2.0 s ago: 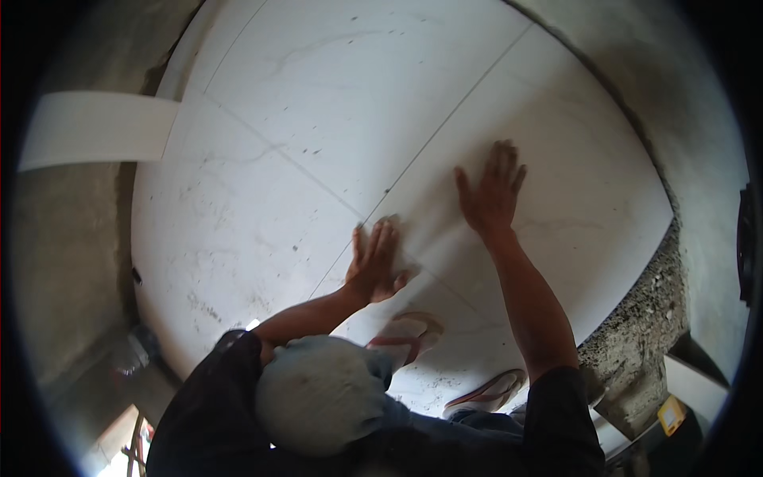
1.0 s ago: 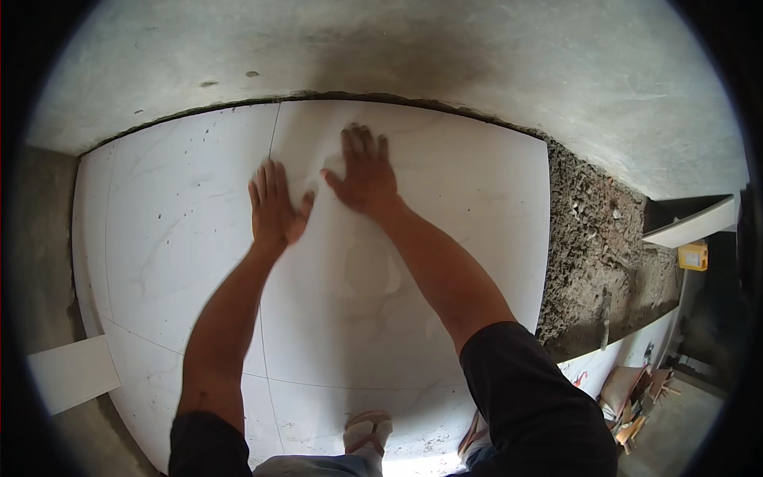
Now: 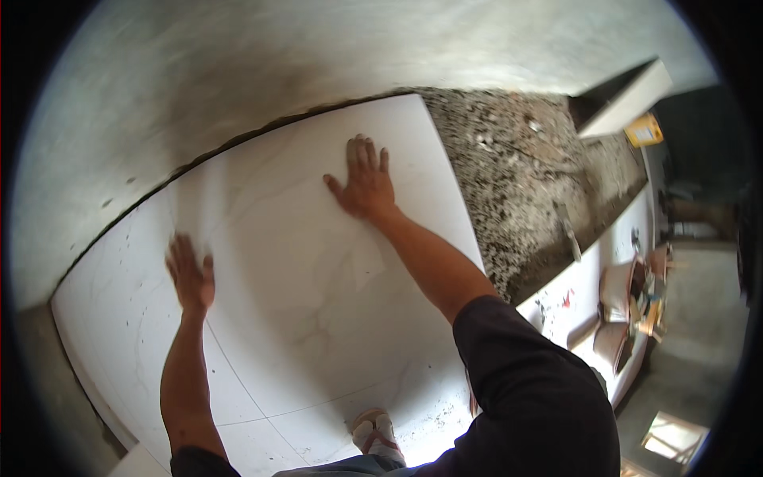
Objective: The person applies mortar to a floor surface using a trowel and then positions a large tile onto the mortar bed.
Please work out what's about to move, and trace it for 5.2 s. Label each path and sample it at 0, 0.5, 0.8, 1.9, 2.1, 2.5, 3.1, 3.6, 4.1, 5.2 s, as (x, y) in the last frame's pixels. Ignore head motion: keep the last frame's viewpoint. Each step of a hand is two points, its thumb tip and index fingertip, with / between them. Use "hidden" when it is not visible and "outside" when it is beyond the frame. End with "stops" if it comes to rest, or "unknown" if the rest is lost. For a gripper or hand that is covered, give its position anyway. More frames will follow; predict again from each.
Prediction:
large white floor tile: (328, 256) (328, 256) (328, 256) (330, 252) (339, 252) (353, 299) (307, 90) (279, 40) (341, 191) (364, 284)
left hand: (208, 257)/(184, 236) (313, 402)/(281, 385) (390, 421)/(399, 393) (261, 415)/(273, 408) (255, 413)/(268, 403) (207, 476)/(202, 453) (87, 229)/(76, 229) (79, 197)/(91, 194) unknown
right hand: (330, 177)/(357, 139) (545, 245)/(556, 220) (512, 298)/(512, 303) (492, 282)/(496, 304) (503, 289)/(510, 311) (584, 260)/(568, 279) (633, 31)/(604, 42) (500, 51)/(512, 39) (655, 115)/(633, 94) (471, 202)/(483, 202)

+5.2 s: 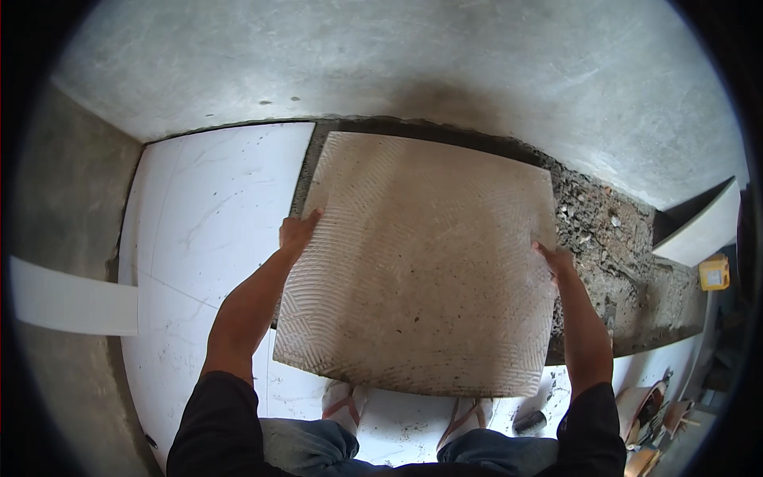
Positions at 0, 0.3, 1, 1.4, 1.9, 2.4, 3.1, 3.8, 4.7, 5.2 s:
large white floor tile: (420, 262) (421, 260) (428, 256) (465, 258) stops
mortar bucket with wire handle: (606, 459) (606, 459) (606, 459) (606, 459) (606, 459) (606, 459) (605, 474) (587, 476) (593, 384) (584, 378)
rubber mallet with wooden handle: (531, 422) (531, 422) (531, 422) (531, 422) (531, 422) (531, 422) (531, 422) (531, 422) (581, 425) outside
left hand: (324, 211)/(305, 227) (315, 211)/(294, 227) (304, 209)/(282, 220) (282, 176)/(283, 173) (449, 316)/(468, 284) (426, 300)/(443, 289) (565, 459)/(568, 447) (590, 475)/(578, 473) (596, 405)/(595, 382) (584, 395)/(578, 374)
right hand: (533, 244)/(544, 253) (526, 236)/(539, 246) (518, 225)/(546, 234) (550, 213)/(557, 208) (575, 358)/(593, 325) (622, 463)/(624, 464) outside outside (576, 432)/(588, 421) outside

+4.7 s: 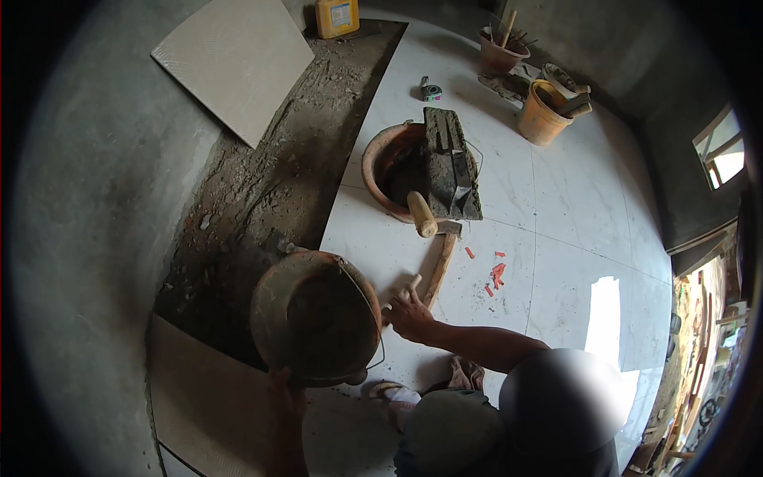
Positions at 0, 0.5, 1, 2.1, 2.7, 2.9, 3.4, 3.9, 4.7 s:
mortar bucket with wire handle: (316, 318) (315, 319) (313, 318) (280, 293) (284, 312) stops
rubber mallet with wooden handle: (405, 293) (521, 286) (466, 355) stops
rounded trowel with wooden handle: (420, 211) (420, 211) (411, 204) (289, 269) (301, 309) (364, 265) (302, 276) (400, 255) (297, 284)
left hand: (287, 371)/(284, 348) (285, 371)/(283, 355) (337, 373)/(342, 367) (227, 334)/(244, 335) (228, 343)/(243, 348) (228, 339)/(245, 345) (227, 333)/(239, 337) (225, 338)/(237, 338) (276, 360)/(266, 348)
right hand: (393, 321)/(383, 304) (527, 330)/(533, 334) (401, 212)/(409, 183) (338, 287)/(356, 269) (346, 306)/(369, 283) (415, 267)/(433, 242) (364, 279)/(358, 262) (448, 276)/(442, 258) (354, 251)/(337, 239)

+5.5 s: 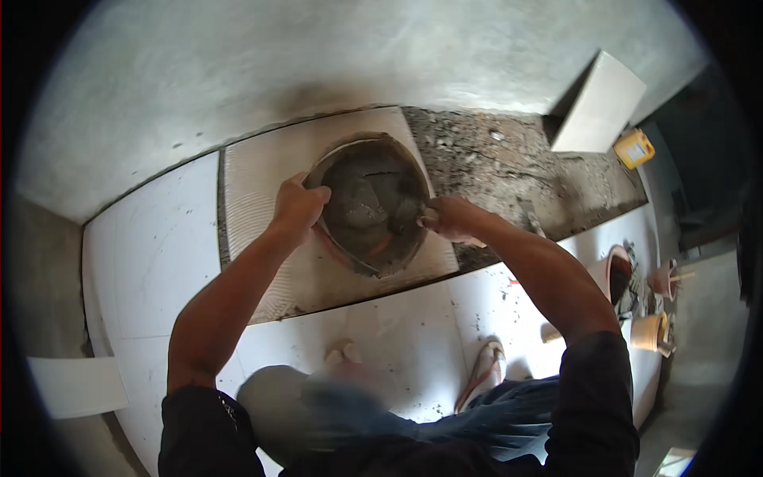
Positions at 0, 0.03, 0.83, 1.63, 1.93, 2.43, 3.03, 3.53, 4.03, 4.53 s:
mortar bucket with wire handle: (370, 205) (353, 208) (253, 228) (228, 269) (246, 268) (262, 264) (263, 263) (275, 270) (264, 259) (224, 283)
rounded trowel with wooden handle: (403, 216) (390, 216) (267, 245) (333, 173) (334, 153) (274, 246) (290, 264) (300, 290) (284, 277) (316, 180)
left hand: (328, 190)/(328, 181) (313, 196)/(314, 186) (215, 258)/(212, 247) (196, 311)/(194, 304) (210, 304)/(206, 299) (225, 277)/(224, 269) (228, 269)/(224, 262) (240, 274)/(234, 270) (226, 281)/(218, 274) (189, 317)/(184, 313)
right hand: (421, 220)/(430, 210) (407, 223)/(417, 215) (304, 239)/(322, 244) (370, 200)/(370, 186) (363, 185)/(366, 171) (304, 231)/(300, 221) (333, 261)/(325, 249) (345, 292)/(336, 279) (336, 278)/(328, 263) (341, 198)/(340, 186)

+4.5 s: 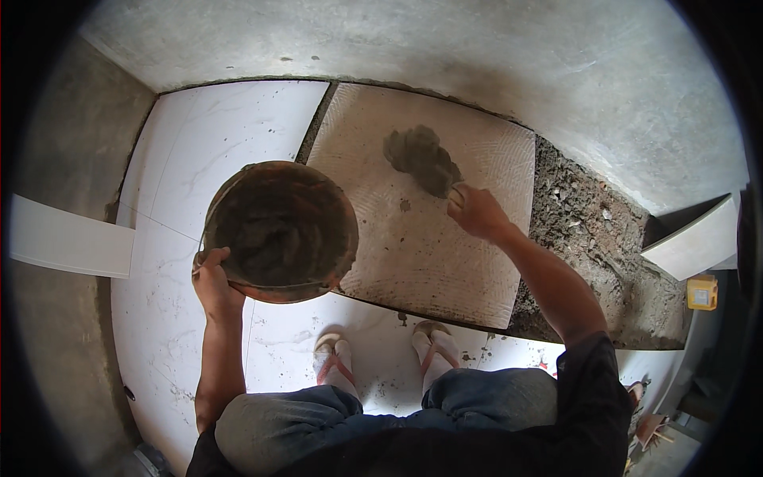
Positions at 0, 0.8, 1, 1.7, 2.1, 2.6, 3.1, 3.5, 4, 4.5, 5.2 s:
mortar bucket with wire handle: (280, 233) (301, 232) (303, 234) (317, 236) (316, 233) (322, 235) (340, 239) (348, 251) (354, 245) (285, 219) (616, 252)
rounded trowel with wooden handle: (434, 172) (445, 167) (450, 167) (456, 154) (460, 152) (475, 148) (378, 234) (364, 234) (351, 258) (469, 185) (476, 238)
left hand: (224, 250)/(221, 243) (243, 246)/(243, 233) (248, 246)/(243, 236) (261, 245)/(257, 233) (262, 244)/(259, 230) (268, 242)/(265, 227) (291, 242)/(286, 224) (301, 246)/(295, 228) (301, 244)/(295, 226) (221, 237)/(217, 225) (581, 222)/(578, 217)
right hand: (450, 206)/(454, 191) (479, 214)/(477, 193) (490, 207)/(483, 188) (486, 190)/(483, 173) (503, 193)/(495, 174) (505, 193)/(506, 174) (415, 241)/(418, 219) (395, 267)/(398, 249) (392, 284)/(392, 269) (486, 231)/(491, 217) (465, 272)/(465, 263)

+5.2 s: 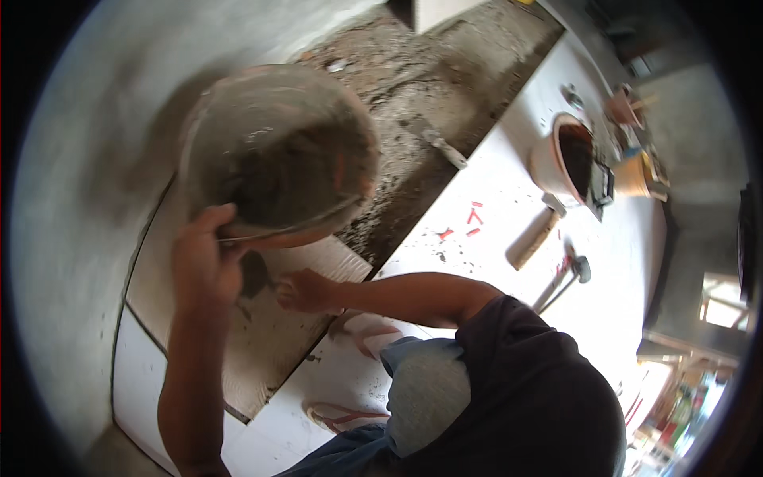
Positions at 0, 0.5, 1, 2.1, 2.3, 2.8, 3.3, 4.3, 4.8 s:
mortar bucket with wire handle: (280, 157) (525, 193) (504, 206) stops
rounded trowel with wooden handle: (254, 274) (276, 225) (235, 226) (203, 190) (207, 174) (198, 186) (215, 173) (257, 210) (286, 228)
left hand: (219, 213)/(219, 208) (493, 203)/(484, 198) (317, 347)/(307, 319) (289, 472)/(277, 446) (281, 471)/(266, 445) (283, 468)/(270, 445) (279, 468)/(266, 443) outside/(282, 471) outside
right hand: (279, 303)/(276, 290) (308, 274)/(310, 255) (271, 248)/(278, 231) (222, 194)/(242, 201) (220, 174)/(237, 186) (210, 193)/(230, 200) (220, 182)/(239, 192) (269, 232)/(291, 233) (300, 255)/(315, 267)

